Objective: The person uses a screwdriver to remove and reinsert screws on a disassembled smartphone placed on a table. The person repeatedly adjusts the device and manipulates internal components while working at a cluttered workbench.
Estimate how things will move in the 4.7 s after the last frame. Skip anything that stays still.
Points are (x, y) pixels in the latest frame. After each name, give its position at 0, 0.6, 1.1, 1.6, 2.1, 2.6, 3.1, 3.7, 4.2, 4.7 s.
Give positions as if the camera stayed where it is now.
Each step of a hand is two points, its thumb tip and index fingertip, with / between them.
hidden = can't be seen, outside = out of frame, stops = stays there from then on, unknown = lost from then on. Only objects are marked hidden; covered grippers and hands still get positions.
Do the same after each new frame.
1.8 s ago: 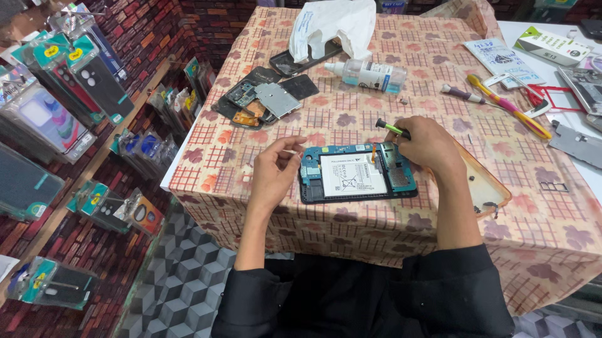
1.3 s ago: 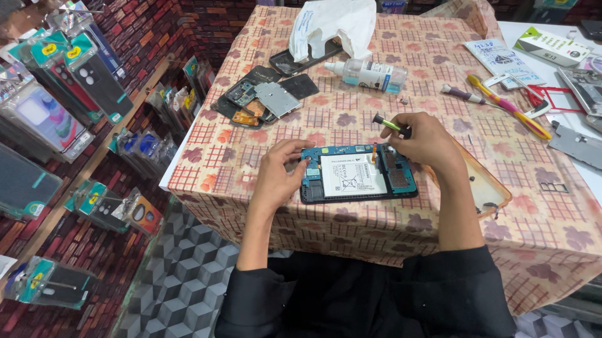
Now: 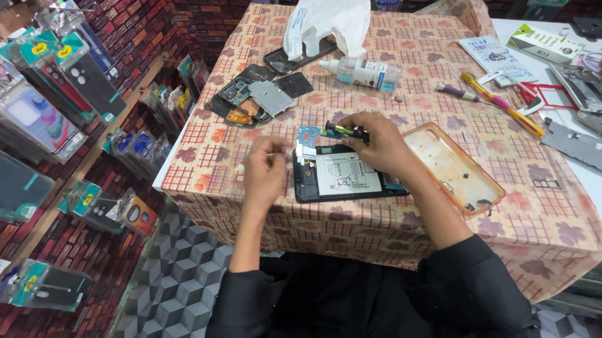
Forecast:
green and black precision screwdriver: (345, 131) (341, 137) (342, 137) (340, 143) (339, 145) (337, 143) (339, 170) (340, 170) (333, 169) (324, 165)
blue phone circuit board: (337, 135) (333, 144) (335, 144) (333, 149) (334, 150) (333, 150) (323, 148) (317, 150) (310, 154) (310, 151)
left hand: (281, 158)/(290, 148) (302, 190)/(317, 164) (301, 191)/(316, 165) (303, 192)/(319, 159) (296, 188)/(302, 174) (301, 165)/(307, 159) (303, 173)/(308, 159) (297, 171)/(304, 152) stops
right hand: (344, 143)/(343, 128) (343, 149)/(339, 134) (343, 148)/(339, 136) (345, 152)/(338, 141) (344, 153)/(338, 146) (337, 151)/(332, 142) (340, 168)/(316, 164) (342, 170)/(315, 163) (337, 170)/(317, 164) (334, 167)/(314, 165)

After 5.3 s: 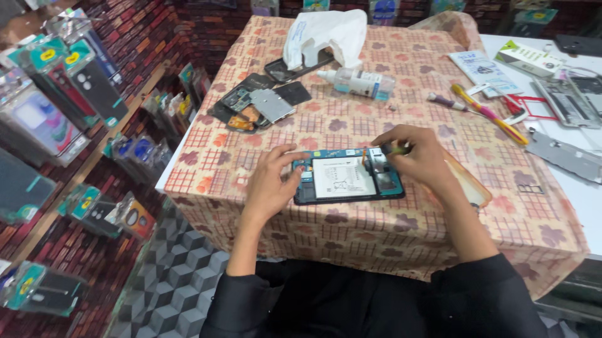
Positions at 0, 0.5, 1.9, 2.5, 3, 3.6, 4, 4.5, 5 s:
green and black precision screwdriver: (399, 149) (381, 155) (381, 154) (408, 134) (408, 143) (405, 143) (387, 136) (381, 137) (459, 102)
blue phone circuit board: (339, 153) (351, 150) (345, 153) (324, 153) stops
left hand: (300, 170)/(306, 155) (332, 150)/(342, 138) (316, 163)/(321, 149) (337, 160)/(339, 148) (380, 168)/(379, 159) stops
right hand: (389, 152)/(378, 141) (381, 162)/(368, 150) (384, 161)/(371, 149) (405, 141)/(396, 131) (399, 156)/(397, 148) (396, 161)/(396, 154) (399, 159)/(397, 152) (393, 156)/(389, 146) (445, 123)/(470, 77)

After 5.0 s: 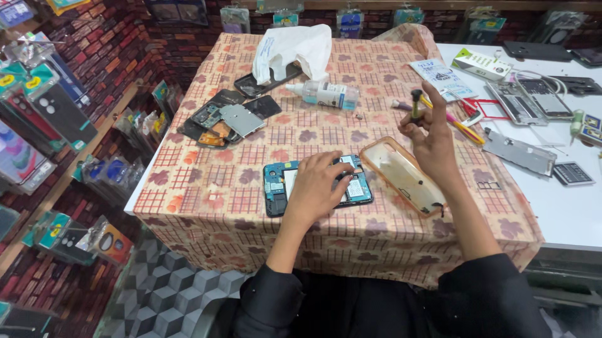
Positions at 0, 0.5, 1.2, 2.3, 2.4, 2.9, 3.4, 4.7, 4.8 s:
green and black precision screwdriver: (415, 111) (416, 124) (399, 131) (369, 124) (375, 125) (377, 127) (377, 127) (366, 130) (369, 131)
right hand: (406, 131)/(422, 87) (405, 136)/(432, 100) (392, 144)/(413, 109) (361, 138)/(384, 97) (367, 139)/(391, 99) (370, 140)/(392, 101) (369, 140)/(392, 101) (364, 140)/(375, 107) (360, 144)/(381, 109)

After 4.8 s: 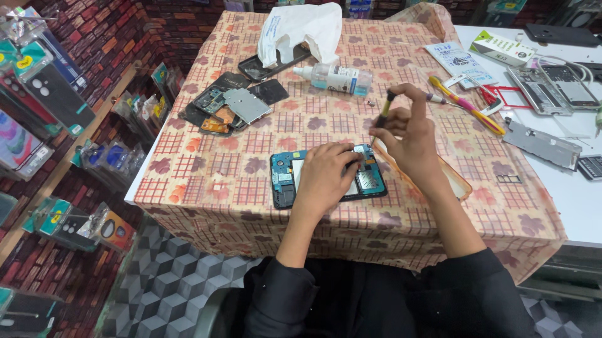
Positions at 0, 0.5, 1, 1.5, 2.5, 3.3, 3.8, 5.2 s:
green and black precision screwdriver: (383, 117) (415, 108) (431, 114) (431, 114) (395, 117) stops
left hand: (356, 166)/(357, 159) (362, 168)/(362, 158) (363, 171)/(363, 159) (363, 171)/(363, 159) (360, 170)/(360, 160) (360, 170)/(361, 160) (361, 170)/(364, 149) (359, 169)/(364, 153)
right hand: (372, 131)/(397, 94) (402, 114)/(438, 87) (425, 117)/(449, 84) (425, 115)/(450, 85) (380, 124)/(413, 88) (380, 123)/(413, 88) (379, 125)/(410, 90) (377, 126)/(407, 90)

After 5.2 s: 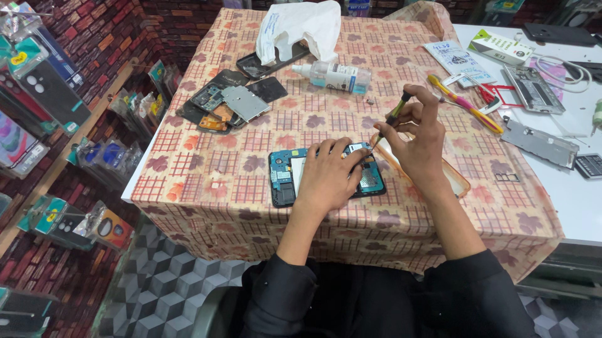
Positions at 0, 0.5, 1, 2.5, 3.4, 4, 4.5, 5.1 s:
green and black precision screwdriver: (393, 116) (387, 117) (388, 119) (386, 121) (386, 116) (434, 108) (428, 118) (432, 114)
left hand: (359, 168)/(364, 151) (361, 167)/(362, 151) (360, 169)/(364, 152) (362, 168)/(364, 151) (360, 169)/(362, 152) (361, 167)/(363, 152) (354, 155)/(355, 138) (262, 204)/(259, 188)
right hand: (378, 124)/(408, 88) (385, 126)/(401, 86) (377, 127)/(401, 92) (377, 133)/(398, 92) (380, 132)/(400, 94) (425, 109)/(459, 84) (420, 121)/(444, 89) (422, 115)/(454, 87)

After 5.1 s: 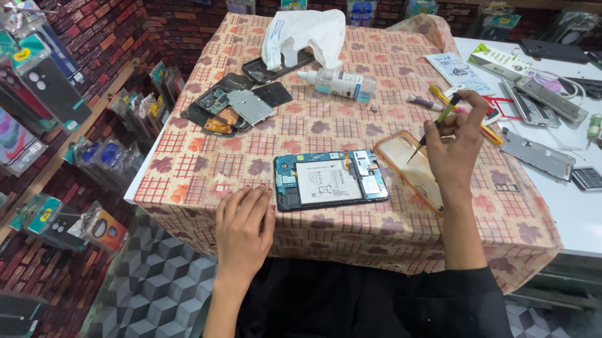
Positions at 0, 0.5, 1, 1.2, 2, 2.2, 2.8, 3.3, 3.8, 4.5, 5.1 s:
green and black precision screwdriver: (438, 122) (359, 119) (284, 119) (285, 124) (285, 134) stops
left hand: (270, 207)/(267, 191) (265, 198)/(269, 180) (262, 198)/(269, 184) (261, 198)/(269, 184) (259, 197)/(264, 190) (260, 197)/(263, 188) (264, 200)/(268, 194) (261, 200)/(265, 194) stops
right hand: (428, 123)/(461, 96) (350, 121)/(385, 86) (276, 125)/(294, 89) (276, 130)/(293, 94) (278, 142)/(297, 102) stops

